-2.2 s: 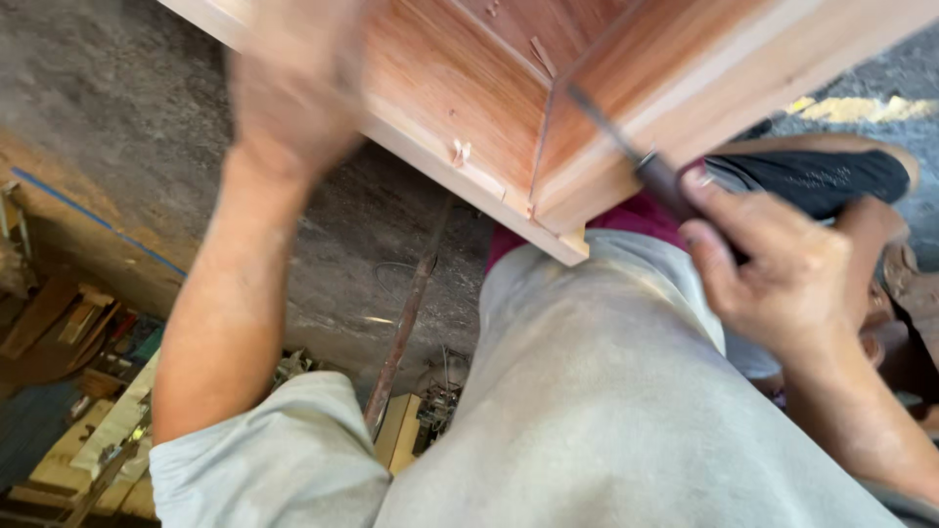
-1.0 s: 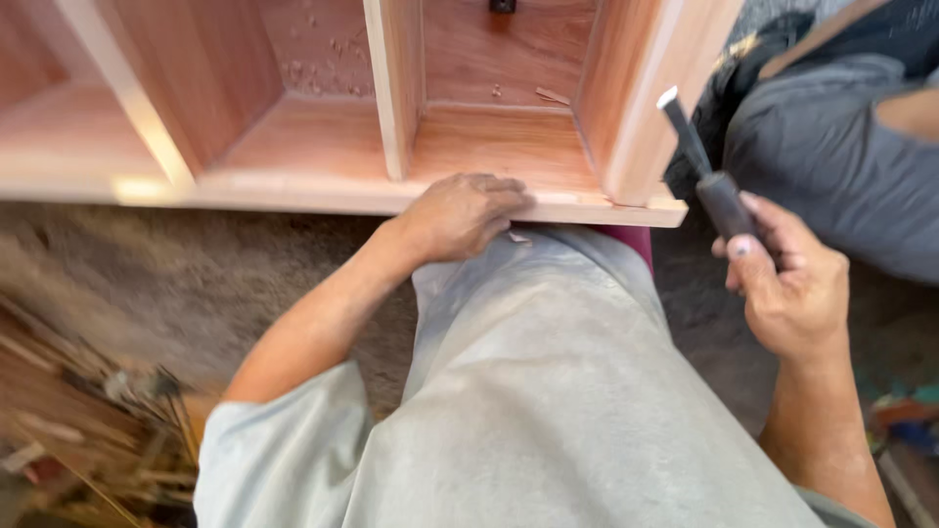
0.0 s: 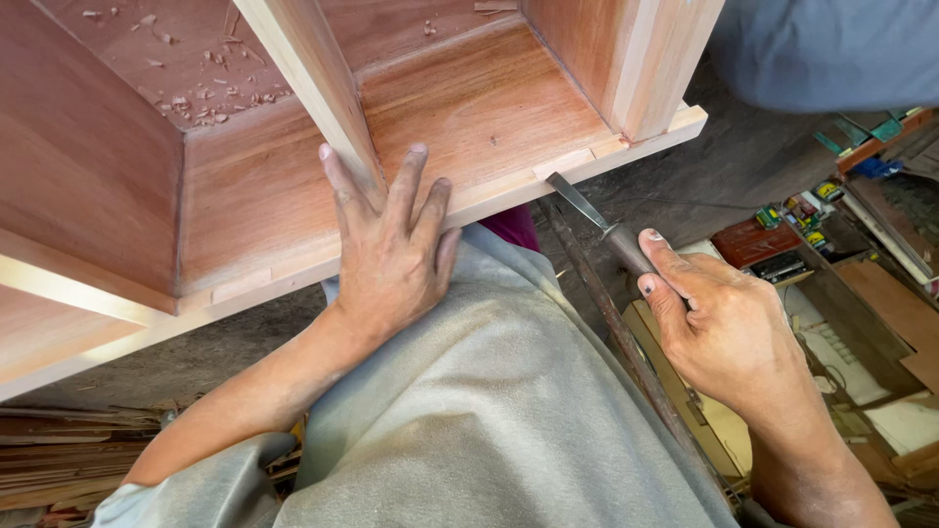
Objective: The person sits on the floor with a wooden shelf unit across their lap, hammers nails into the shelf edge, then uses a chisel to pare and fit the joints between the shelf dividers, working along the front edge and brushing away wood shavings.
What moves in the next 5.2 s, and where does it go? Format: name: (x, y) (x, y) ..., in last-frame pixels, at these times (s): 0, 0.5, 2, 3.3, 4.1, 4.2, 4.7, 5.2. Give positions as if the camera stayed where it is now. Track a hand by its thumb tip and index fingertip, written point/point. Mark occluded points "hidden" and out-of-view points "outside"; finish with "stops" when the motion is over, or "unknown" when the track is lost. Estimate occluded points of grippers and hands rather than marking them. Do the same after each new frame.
chisel with dark wooden handle: (619, 242) (620, 258) (630, 290) (627, 307) (620, 312) (622, 307) (626, 315) (632, 314)
left hand: (454, 238)/(442, 185) (627, 291)/(679, 212) (623, 291)/(663, 258) (603, 307)/(645, 287) (593, 305)/(635, 292) (597, 305)/(640, 289) (611, 307)/(632, 296) (614, 306)/(634, 296)
right hand: (649, 281)/(648, 235) (632, 284)/(643, 263) (660, 312)/(727, 233) (664, 430)/(805, 295) (653, 451)/(806, 307) (693, 466)/(846, 313) (692, 432)/(824, 300) (798, 446)/(895, 296)

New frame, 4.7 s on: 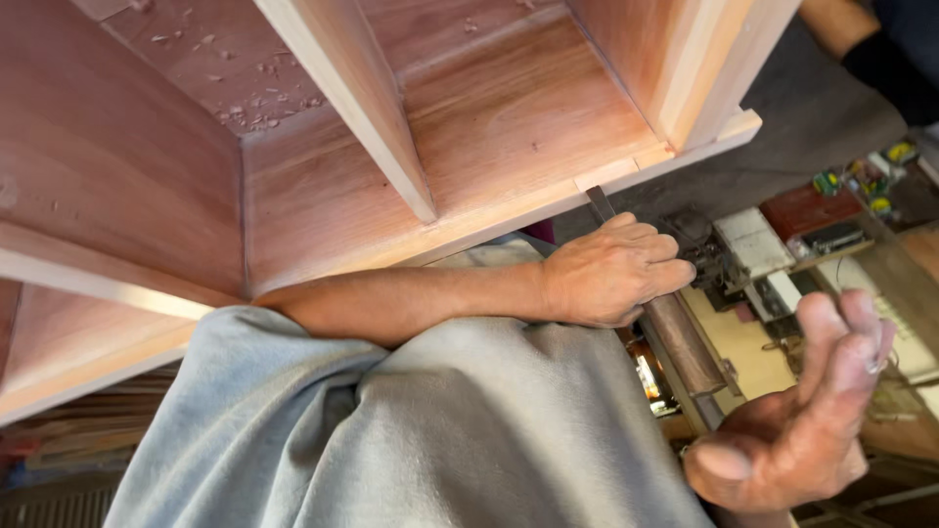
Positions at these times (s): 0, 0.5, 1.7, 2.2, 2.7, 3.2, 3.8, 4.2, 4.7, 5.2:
chisel with dark wooden handle: (657, 298) (663, 297) (653, 292) (649, 295) (647, 292) (664, 294) (666, 280) (660, 288) (648, 286) (750, 262)
left hand: (643, 289)/(664, 279) (646, 288)/(667, 280) (635, 293)/(659, 277) (632, 292)/(659, 278) (628, 288)/(654, 275) (651, 298)/(672, 288) (692, 303)/(693, 284) (661, 300)/(682, 285) (630, 295)/(654, 280) (597, 168)/(604, 138)
right hand: (709, 416)/(848, 301) (803, 434)/(919, 301) (637, 355)/(761, 243) (654, 351)/(760, 258) (642, 337)/(720, 265) (683, 339)/(708, 298) (665, 326)/(721, 262) (672, 320)/(700, 264) (649, 318)/(675, 249) (770, 330)/(796, 282)

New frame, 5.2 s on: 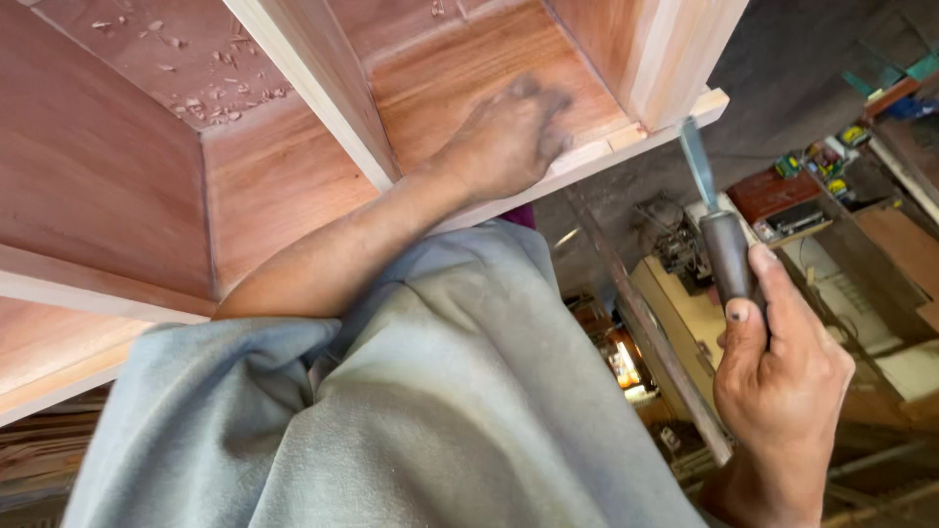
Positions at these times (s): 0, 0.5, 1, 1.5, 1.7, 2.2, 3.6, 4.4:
chisel with dark wooden handle: (722, 232) (663, 258) (663, 253) (653, 254) (650, 253) stops
left hand: (569, 147)/(574, 117) (641, 269)/(690, 242) (667, 268)/(671, 261) (660, 263)/(661, 255) (656, 262)/(659, 254) (650, 257)/(653, 251) (644, 243)/(649, 245) (645, 261)/(648, 259)
right hand: (743, 298)/(766, 249) (670, 294)/(699, 266) (670, 292)/(700, 269) (662, 290)/(690, 268) (659, 289)/(685, 266) (659, 283)/(680, 262) (668, 311)/(722, 238) (665, 293)/(692, 244)

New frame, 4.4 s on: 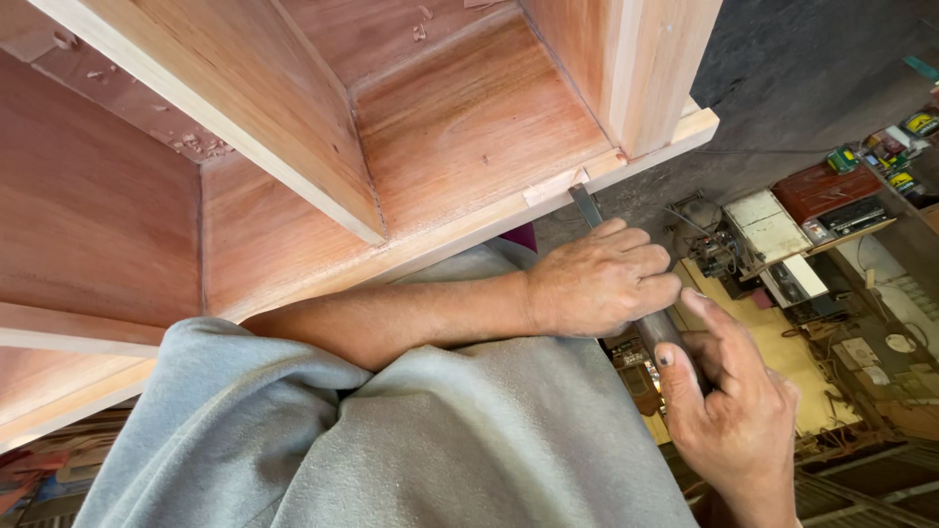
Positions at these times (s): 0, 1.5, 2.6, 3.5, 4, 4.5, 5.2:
chisel with dark wooden handle: (638, 289) (646, 320) (711, 259) (649, 282) (657, 275) (671, 296) (667, 292)
left hand: (642, 300)/(645, 297) (655, 312)/(668, 304) (555, 199)/(547, 207) (667, 300)/(652, 291) (663, 287)/(670, 281) (655, 282)/(669, 278) (666, 280)/(658, 276)
right hand: (659, 342)/(690, 287) (647, 357)/(729, 289) (736, 336)/(776, 272) (669, 334)/(689, 305) (673, 314)/(684, 283) (812, 360)/(827, 273) (761, 335)/(780, 276)

